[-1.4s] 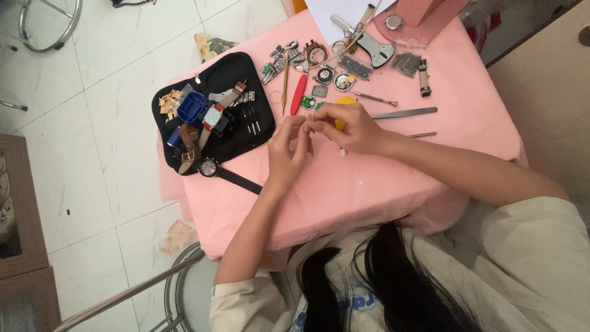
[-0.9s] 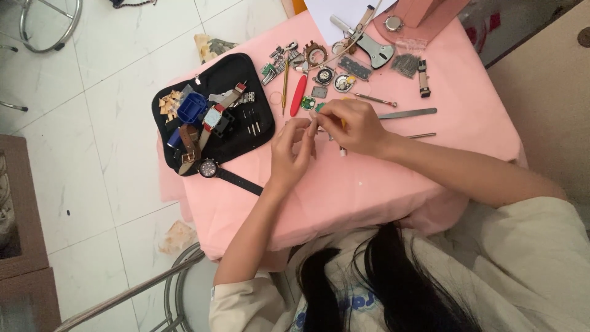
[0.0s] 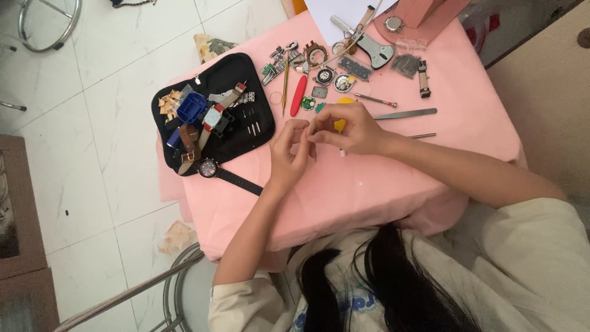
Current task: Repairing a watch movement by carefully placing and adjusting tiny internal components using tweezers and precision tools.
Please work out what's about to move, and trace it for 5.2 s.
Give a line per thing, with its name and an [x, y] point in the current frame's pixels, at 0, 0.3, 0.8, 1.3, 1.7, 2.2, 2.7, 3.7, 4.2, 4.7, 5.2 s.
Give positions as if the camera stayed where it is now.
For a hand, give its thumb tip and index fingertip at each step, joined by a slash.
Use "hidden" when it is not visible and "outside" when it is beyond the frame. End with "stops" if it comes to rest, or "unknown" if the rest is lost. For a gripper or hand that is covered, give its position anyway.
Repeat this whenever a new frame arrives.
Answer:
right hand: [310, 137]/[313, 132] [311, 136]/[313, 132] [315, 119]/[318, 124] [315, 129]/[318, 128] [313, 131]/[318, 131] [313, 133]/[317, 134] [313, 133]/[318, 140] [315, 114]/[321, 141] [313, 128]/[321, 141] [314, 126]/[318, 138] [314, 131]/[318, 138]

